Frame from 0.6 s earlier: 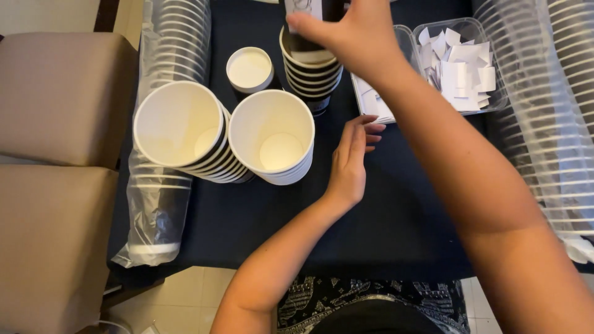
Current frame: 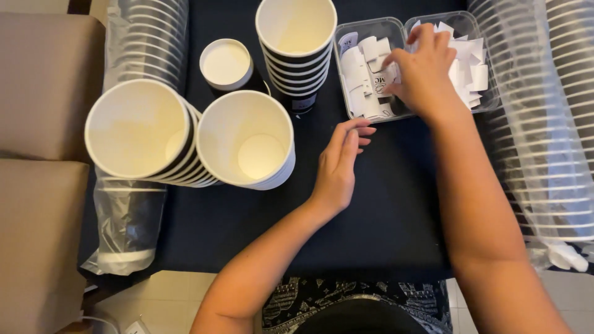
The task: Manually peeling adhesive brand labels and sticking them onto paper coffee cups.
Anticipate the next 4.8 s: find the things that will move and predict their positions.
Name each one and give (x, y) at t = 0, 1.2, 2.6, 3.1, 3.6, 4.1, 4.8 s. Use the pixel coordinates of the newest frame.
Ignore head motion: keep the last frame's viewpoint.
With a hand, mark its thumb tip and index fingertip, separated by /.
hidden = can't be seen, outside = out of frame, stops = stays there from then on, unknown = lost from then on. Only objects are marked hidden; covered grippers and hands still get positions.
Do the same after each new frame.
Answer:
white MC logo label: (383, 83) (375, 131) (376, 136) (377, 135) (377, 135) (379, 135) (392, 136)
left hand: (352, 134)/(368, 124) (381, 144)/(371, 133) (389, 148)/(380, 133) (389, 148)/(385, 132) (390, 149)/(385, 132) (391, 150)/(387, 133) (402, 161)/(400, 138)
right hand: (384, 92)/(388, 65) (389, 150)/(386, 142) (397, 153)/(395, 150) (400, 152)/(395, 150) (401, 152)/(396, 152) (401, 153)/(397, 152) (403, 151)/(401, 151)

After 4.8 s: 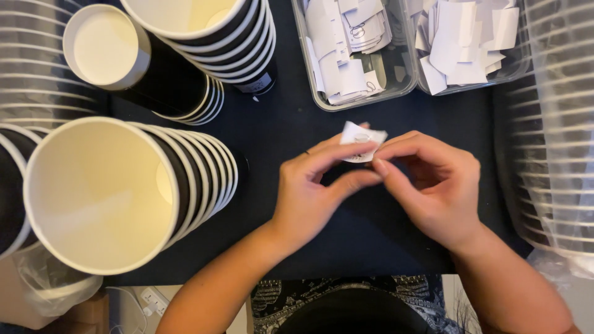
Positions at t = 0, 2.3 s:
white MC logo label: (362, 142) (341, 144)
left hand: (375, 178)/(372, 145) (332, 169)/(326, 143)
right hand: (377, 162)/(375, 162) (104, 111)/(69, 30)

